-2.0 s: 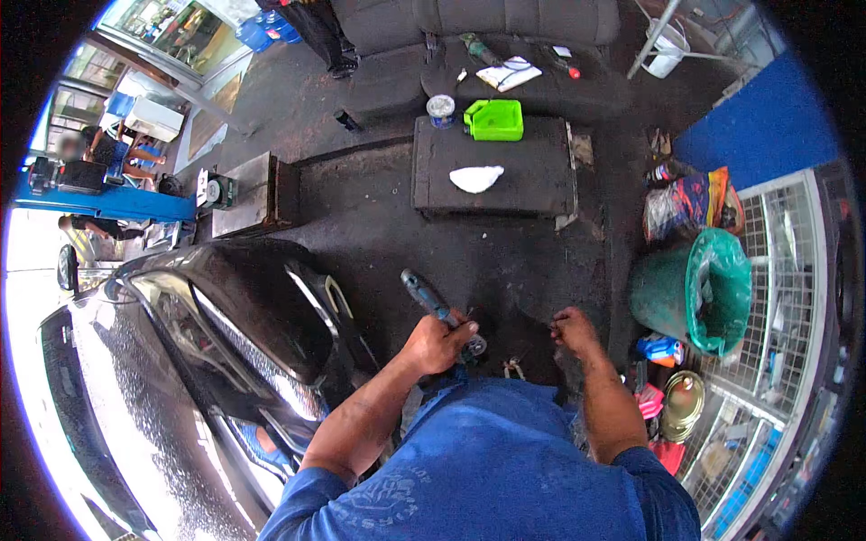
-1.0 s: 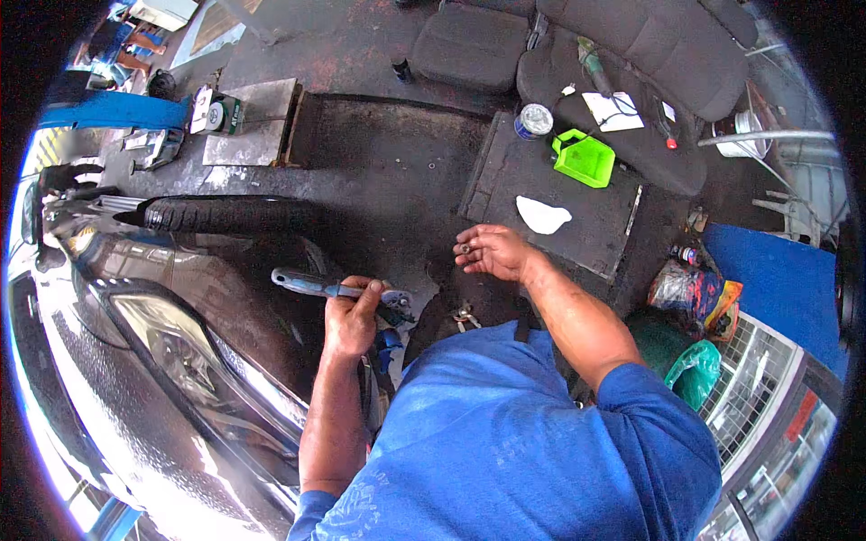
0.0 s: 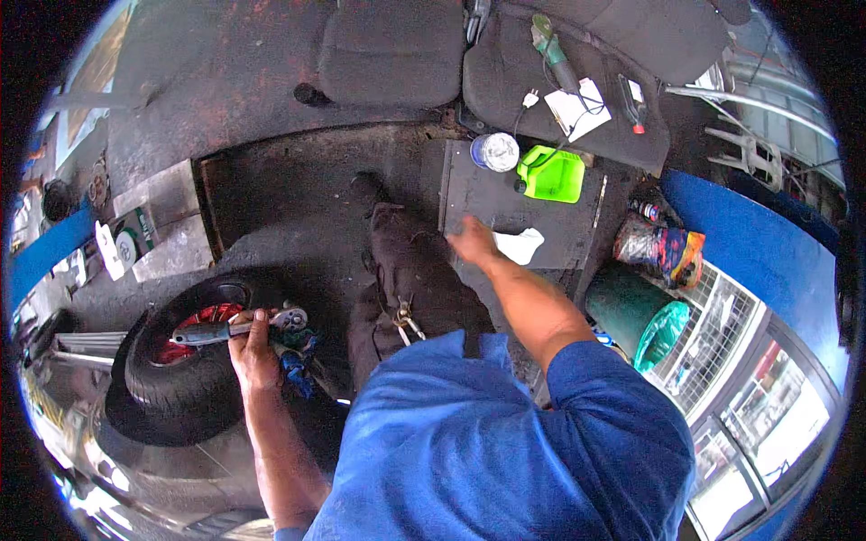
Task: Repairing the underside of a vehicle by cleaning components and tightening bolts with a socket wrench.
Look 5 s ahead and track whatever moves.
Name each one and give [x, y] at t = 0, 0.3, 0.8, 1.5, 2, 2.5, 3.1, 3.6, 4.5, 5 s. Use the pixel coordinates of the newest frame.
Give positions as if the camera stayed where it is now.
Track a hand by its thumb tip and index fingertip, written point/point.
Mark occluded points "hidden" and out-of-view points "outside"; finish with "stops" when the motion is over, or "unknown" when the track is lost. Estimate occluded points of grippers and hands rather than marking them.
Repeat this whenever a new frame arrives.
ratchet wrench with blue-grey handle: [240, 327] [276, 306] [300, 304] [247, 272] [206, 260] [130, 231] [113, 249] [82, 189] [39, 198] [46, 220]
white cloth: [518, 245] [511, 242] [531, 229] [413, 185] [217, 258] [157, 217] [116, 220] [70, 151] hidden [37, 202]
left hand: [259, 307]/[269, 310] [297, 295]/[302, 300] [321, 294]/[325, 299] [272, 264]/[280, 273] [225, 246]/[248, 244] [141, 217]/[151, 206] [117, 220]/[126, 219] [81, 155]/[93, 152] unknown
right hand: [451, 239]/[466, 223] [499, 267]/[524, 235] [539, 244]/[537, 247] [435, 200]/[419, 182] [257, 281]/[206, 283] [159, 188]/[171, 166] [243, 73]/[256, 74] [67, 125]/[78, 116] unknown

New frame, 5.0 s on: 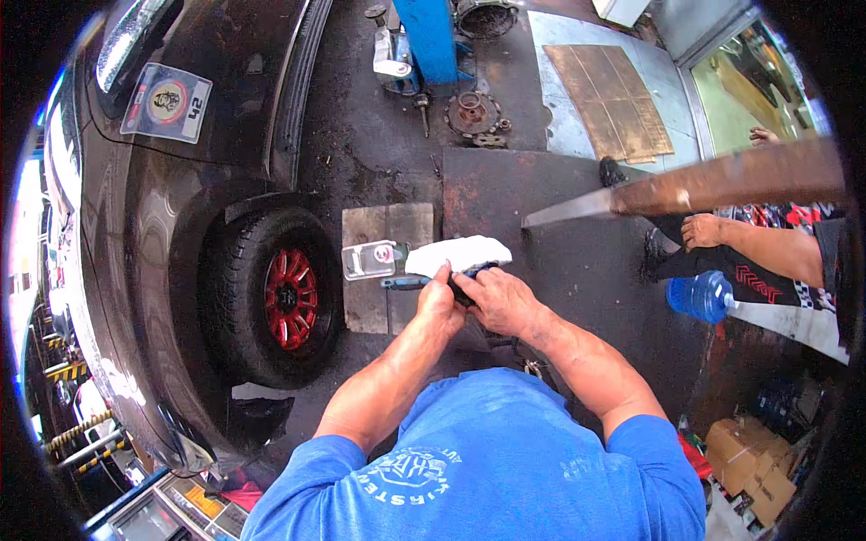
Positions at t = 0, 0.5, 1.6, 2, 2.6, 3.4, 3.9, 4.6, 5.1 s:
ratchet wrench with blue-grey handle: [425, 281] [379, 230] [397, 88] [435, 42] [503, 52] [578, 107] [596, 132] [588, 141] [561, 171]
white cloth: [457, 254] [399, 200] [418, 75] [470, 63] [528, 73] [506, 80] [423, 115] [425, 56] [447, 81]
black rag: [464, 288] [409, 205] [492, 96] [521, 99] [555, 114] [576, 129] [586, 149] [562, 137] [523, 161]
left hand: [445, 261]/[465, 258] [388, 211]/[407, 205] [407, 77]/[420, 82] [455, 52]/[468, 60] [521, 63]/[527, 72] [508, 71]/[508, 78] [440, 113]/[437, 123] [438, 71]/[433, 73] [456, 88]/[454, 90]
right hand: [475, 309]/[463, 278] [412, 235]/[400, 215] [484, 78]/[476, 76] [483, 88]/[476, 88] [530, 91]/[524, 91] [570, 113]/[564, 119] [585, 134]/[581, 142] [573, 126]/[561, 136] [543, 147]/[528, 164]

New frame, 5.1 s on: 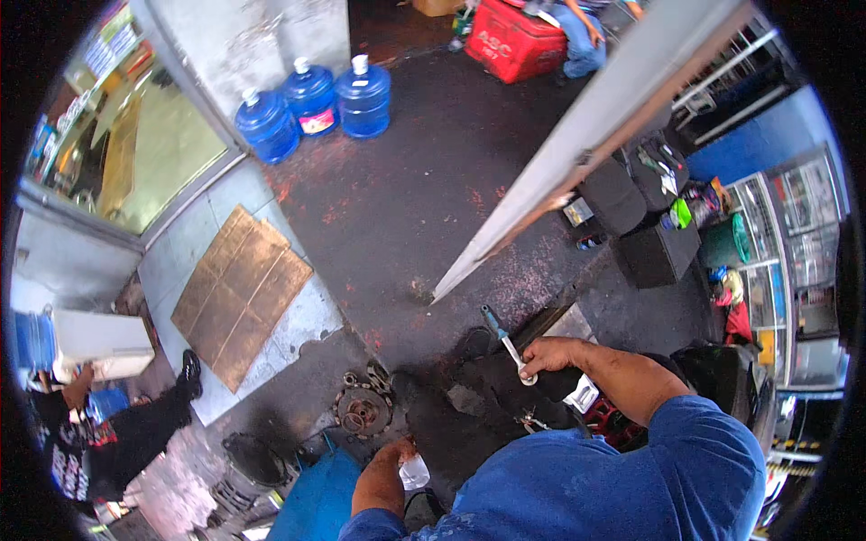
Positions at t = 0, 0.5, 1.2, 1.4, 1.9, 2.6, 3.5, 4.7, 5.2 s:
ratchet wrench with blue-grey handle: [507, 344] [556, 322] [597, 379] [602, 375] [620, 318] [648, 308] [646, 311] [713, 308] [720, 298]
white cloth: [413, 471] [388, 420] [432, 362] [435, 339] [504, 265] hidden hidden hidden hidden
black rag: [555, 383] [581, 373] [596, 429] [600, 421] [622, 358] [653, 343] hidden [712, 324] [725, 316]
left hand: [411, 460]/[410, 459] [399, 406]/[396, 401] [440, 350]/[437, 349] [448, 331]/[442, 330] [509, 263]/[506, 265] [543, 249]/[523, 260] [558, 247]/[537, 256] [719, 308]/[700, 316] [720, 309]/[718, 314]
right hand: [521, 378]/[530, 373] [560, 355]/[560, 353] [588, 401]/[586, 403] [594, 397]/[597, 406] [615, 334]/[612, 342] [646, 326]/[648, 327] [647, 324]/[644, 328] [713, 311]/[709, 313] [725, 307]/[724, 312]

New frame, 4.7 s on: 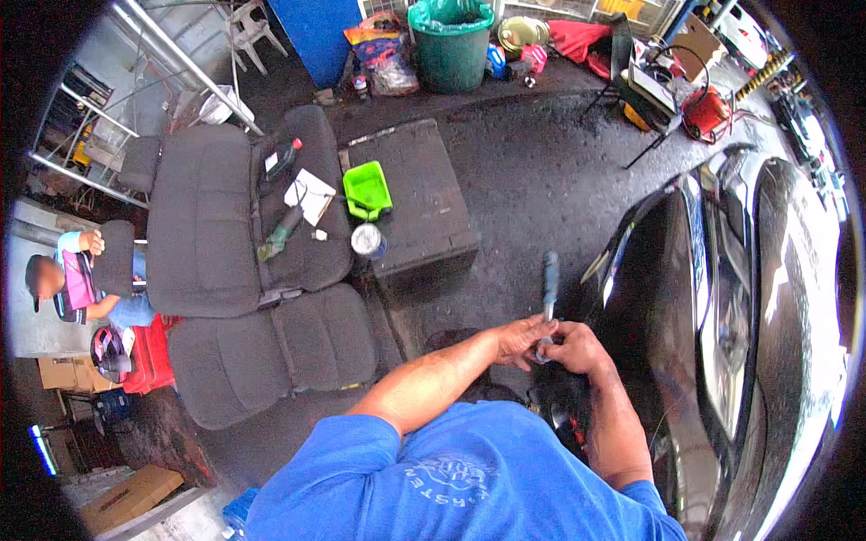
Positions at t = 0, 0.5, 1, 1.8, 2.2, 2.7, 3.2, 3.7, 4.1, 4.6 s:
ratchet wrench with blue-grey handle: [548, 306] [551, 181] [572, 127] [643, 97] [659, 83] [686, 108] [702, 133] [704, 148] [716, 161] [712, 161]
black rag: [560, 381] [589, 227] [607, 147] [652, 116] [666, 105] [687, 132] [695, 134] [697, 150] [705, 157] [706, 160]
left hand: [553, 321]/[547, 322] [573, 192]/[579, 201] [588, 138]/[591, 132] [646, 108]/[646, 110] [661, 87]/[661, 91] [693, 106]/[682, 116] [705, 136]/[699, 136] [706, 151]/[699, 151] [716, 160]/[709, 160] [714, 164]/[707, 165]
right hand: [546, 350]/[548, 339] [574, 207]/[582, 203] [608, 128]/[608, 133] [661, 105]/[655, 107] [671, 106]/[663, 108] [688, 136]/[680, 138] [710, 146]/[707, 147] [739, 147]/[737, 147] [747, 152]/[744, 153] [751, 151]/[747, 154]

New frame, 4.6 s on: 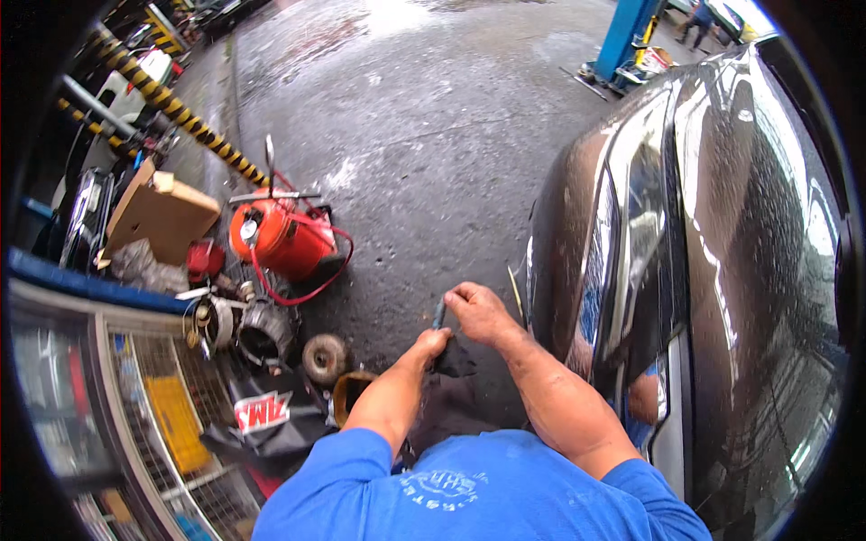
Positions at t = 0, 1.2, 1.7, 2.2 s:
ratchet wrench with blue-grey handle: [438, 325] [393, 94] [327, 70] [296, 73]
black rag: [455, 358] [407, 114] [340, 80] [312, 73]
left hand: [452, 331]/[451, 340] [404, 92]/[410, 103] [335, 68]/[340, 71] [305, 68]/[306, 69]
right hand: [452, 297]/[455, 300] [447, 108]/[442, 111] [414, 65]/[413, 67] [371, 43]/[372, 42]

